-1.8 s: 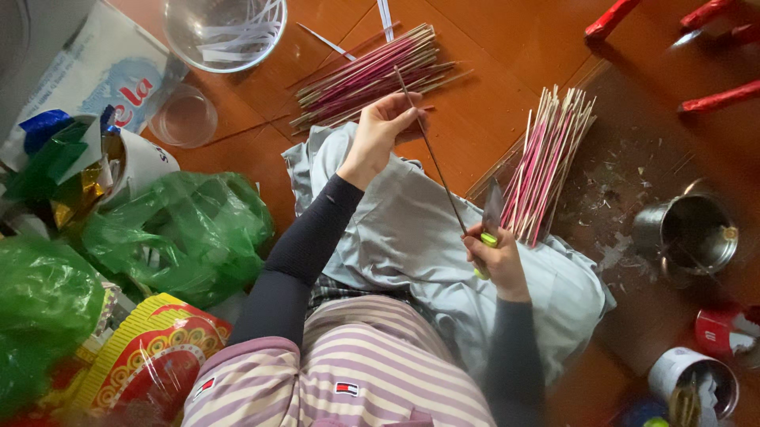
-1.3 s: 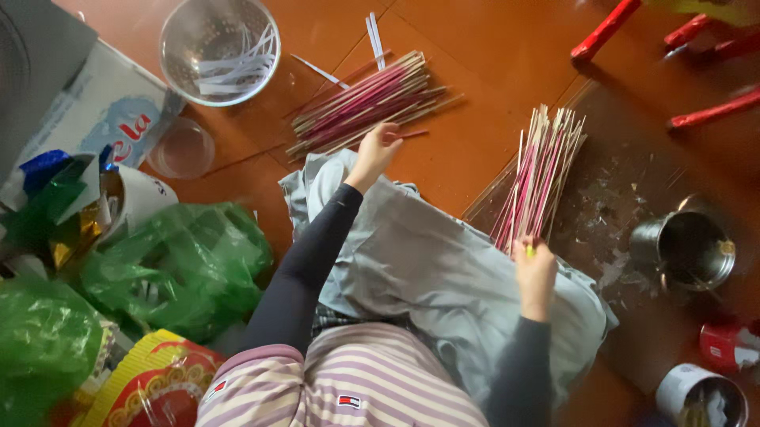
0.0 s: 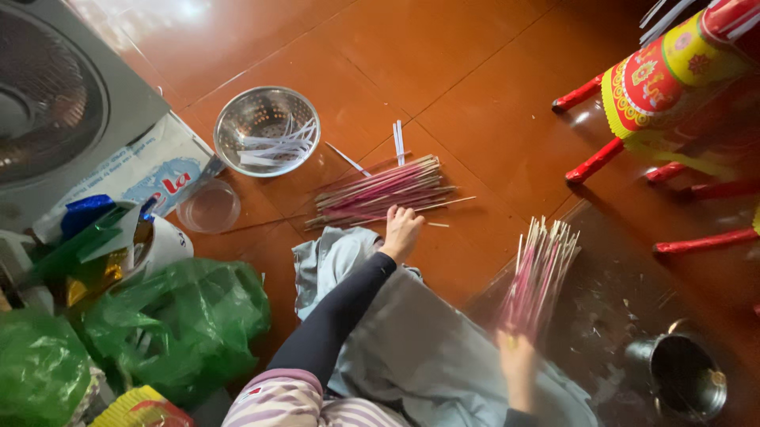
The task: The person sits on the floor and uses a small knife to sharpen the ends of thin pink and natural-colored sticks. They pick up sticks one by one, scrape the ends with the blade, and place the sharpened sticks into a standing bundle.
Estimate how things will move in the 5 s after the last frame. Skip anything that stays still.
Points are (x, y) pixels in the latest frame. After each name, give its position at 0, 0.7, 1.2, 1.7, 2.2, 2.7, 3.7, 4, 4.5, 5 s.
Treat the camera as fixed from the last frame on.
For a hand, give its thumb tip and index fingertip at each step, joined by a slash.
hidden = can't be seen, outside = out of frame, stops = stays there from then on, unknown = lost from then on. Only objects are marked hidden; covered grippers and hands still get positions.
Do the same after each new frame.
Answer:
small knife with yellow-green handle: (513, 332) (506, 335) (505, 330) (502, 330) (484, 319) (459, 291) (460, 294) (462, 301) (472, 307) (477, 309)
thin pink stick with pale tip: (404, 221) (426, 210) (414, 226) (407, 221) (432, 258) (436, 268) (435, 273) (437, 276) (448, 283) (453, 288)
left hand: (418, 222)/(423, 221) (428, 239)/(440, 227) (418, 227)/(419, 221) (406, 224)/(409, 218) (434, 251)/(435, 244) (440, 265)/(443, 260) (451, 274)/(455, 257) (450, 277)/(461, 264) (458, 291)/(469, 276) (472, 298)/(472, 288)
right hand: (497, 324)/(508, 337) (494, 333)/(498, 328) (492, 334)/(496, 323) (490, 334)/(493, 324) (484, 325)/(484, 298) (465, 291)/(457, 266) (463, 292)/(458, 267) (465, 299)/(465, 271) (474, 307)/(468, 281) (480, 310)/(478, 286)

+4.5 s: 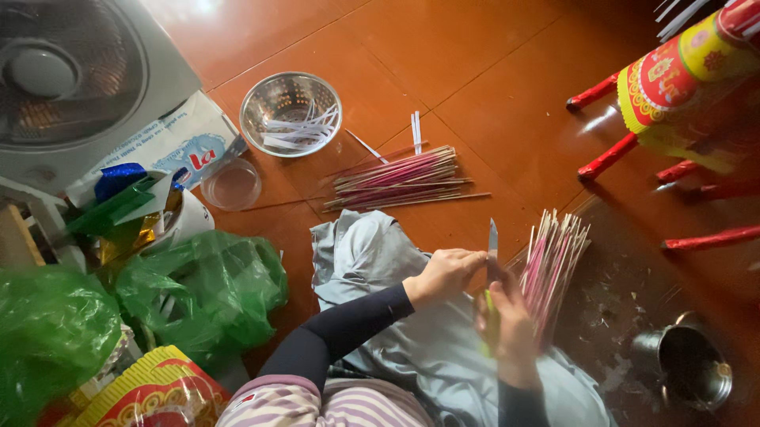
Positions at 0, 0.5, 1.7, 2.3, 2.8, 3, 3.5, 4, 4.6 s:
small knife with yellow-green handle: (492, 286) (497, 288) (503, 320) (512, 327) (518, 332) (518, 334) (515, 329) (557, 350) (499, 378)
thin pink stick with pale tip: (469, 263) (474, 268) (478, 289) (482, 293) (486, 297) (479, 293) (481, 298) (475, 271) (424, 313)
left hand: (478, 272)/(490, 257) (492, 278)/(492, 269) (503, 298)/(494, 313) (507, 307)/(508, 320) (510, 311)/(511, 322) (511, 312)/(511, 323) (510, 313)/(505, 323) (524, 315)/(530, 317) (479, 356)/(484, 355)
right hand: (495, 285)/(489, 262) (501, 288)/(498, 267) (511, 321)/(508, 303) (522, 327)/(515, 313) (525, 330)/(516, 315) (526, 333)/(521, 320) (527, 327)/(521, 318) (561, 360)/(550, 328) (518, 390)/(495, 342)

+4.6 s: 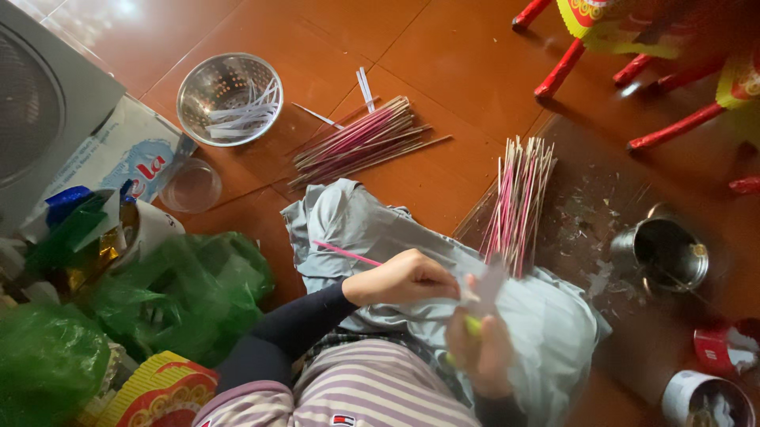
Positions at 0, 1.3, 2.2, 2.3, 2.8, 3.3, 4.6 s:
small knife with yellow-green handle: (477, 311) (466, 319) (462, 306) (475, 309) (465, 308) (443, 304) (464, 300)
thin pink stick with pale tip: (392, 268) (419, 298) (463, 302) (474, 303) (512, 303) (522, 298) (572, 301)
left hand: (451, 295)/(457, 293) (434, 309)/(434, 307) (432, 303)/(436, 302) (434, 302)/(434, 301) (437, 295)/(437, 299) (436, 298)/(427, 302) (436, 290)/(438, 297)
right hand: (495, 317)/(470, 279) (464, 319)/(448, 305) (482, 311)/(452, 289) (486, 312)/(458, 285) (483, 310)/(450, 279) (459, 302)/(434, 290) (474, 302)/(450, 279)

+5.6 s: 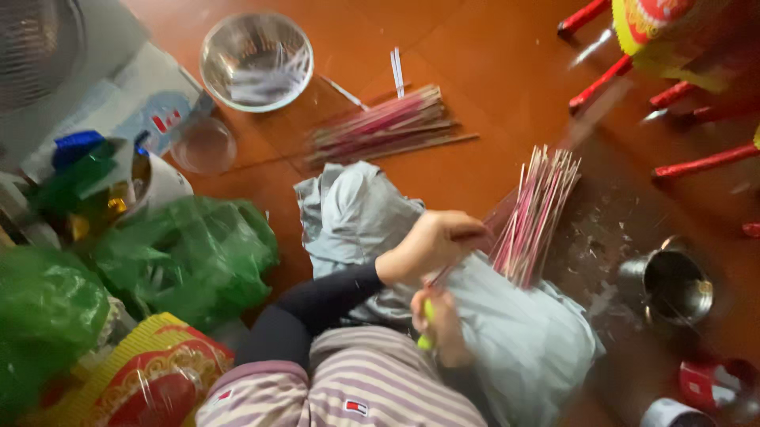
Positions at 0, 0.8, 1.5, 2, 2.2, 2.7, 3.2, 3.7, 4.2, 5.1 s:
small knife with yellow-green handle: (431, 299) (536, 268) (518, 264) (516, 261) (515, 261) (513, 259) (514, 268) (511, 273) (506, 269) (500, 272)
thin pink stick with pale tip: (511, 204) (427, 171) hidden hidden hidden hidden hidden hidden hidden hidden
long thin natural-colored stick: (408, 148) (408, 148) (424, 156) (427, 179) (428, 169) (432, 151) (428, 176) (442, 214) (469, 194) (472, 202)
left hand: (481, 244)/(483, 233) (435, 174)/(435, 173) (414, 166)/(415, 159) (414, 172)/(414, 169) (415, 168)/(416, 161) (436, 159)/(435, 154) (434, 173)/(436, 169) (457, 224)/(462, 232) (455, 229)/(452, 225) (388, 175)/(388, 166)
right hand: (445, 285)/(425, 277) (521, 270)/(534, 268) (506, 261)/(509, 259) (502, 264)/(508, 256) (500, 265)/(506, 256) (498, 267)/(504, 258) (502, 268)/(506, 259) (490, 274)/(485, 262) (493, 277)/(491, 270) (486, 278)/(484, 283)

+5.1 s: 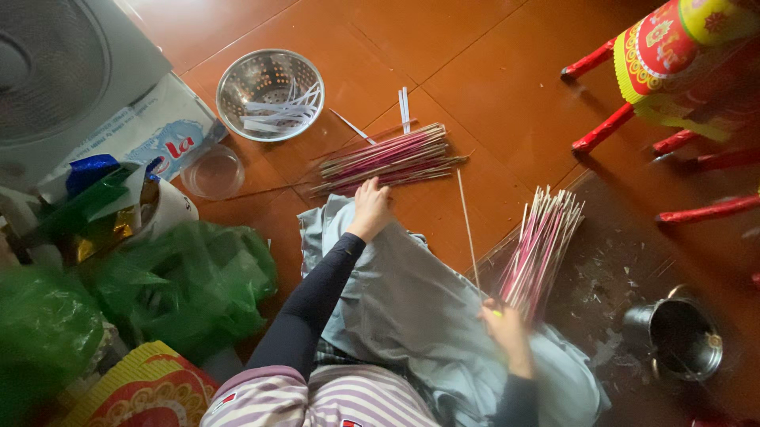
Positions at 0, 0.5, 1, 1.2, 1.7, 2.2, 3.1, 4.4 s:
small knife with yellow-green handle: (496, 306) (500, 303) (495, 305) (499, 303) (488, 306) (483, 306) (481, 306) (457, 283)
long thin natural-colored stick: (469, 235) (478, 229) (470, 250) (477, 236) (457, 251) (453, 253) (452, 253) (423, 238)
left hand: (388, 203)/(388, 194) (393, 206)/(390, 209) stops
right hand: (482, 312)/(479, 317) (490, 303)/(489, 299) (483, 304)/(482, 298) (489, 303)/(490, 295) (477, 308)/(477, 297) (475, 311)/(476, 300) (475, 314)/(480, 305) (450, 287)/(449, 275)

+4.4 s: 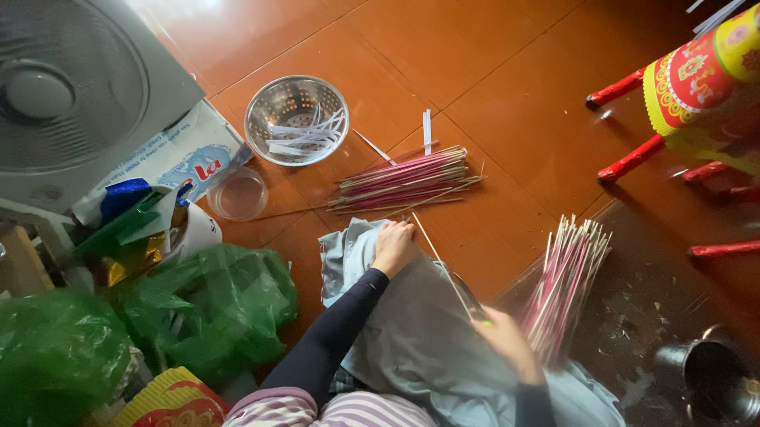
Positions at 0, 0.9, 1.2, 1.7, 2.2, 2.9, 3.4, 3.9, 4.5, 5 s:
small knife with yellow-green handle: (477, 313) (481, 326) (483, 325) (510, 319) (490, 322) (513, 318) (493, 319) (481, 330) (528, 313) (504, 320)
long thin natural-colored stick: (442, 266) (449, 274) (453, 271) (496, 260) (465, 265) (512, 257) (458, 249) (438, 271) (544, 223) (450, 278)
right hand: (470, 318)/(469, 304) (473, 336)/(474, 334) (476, 334)/(478, 324) (494, 318)/(490, 325) (477, 326)/(480, 322) (499, 314)/(493, 325) (482, 328)/(487, 327) (474, 337)/(472, 325) (510, 311)/(502, 313) (490, 322)/(489, 312)

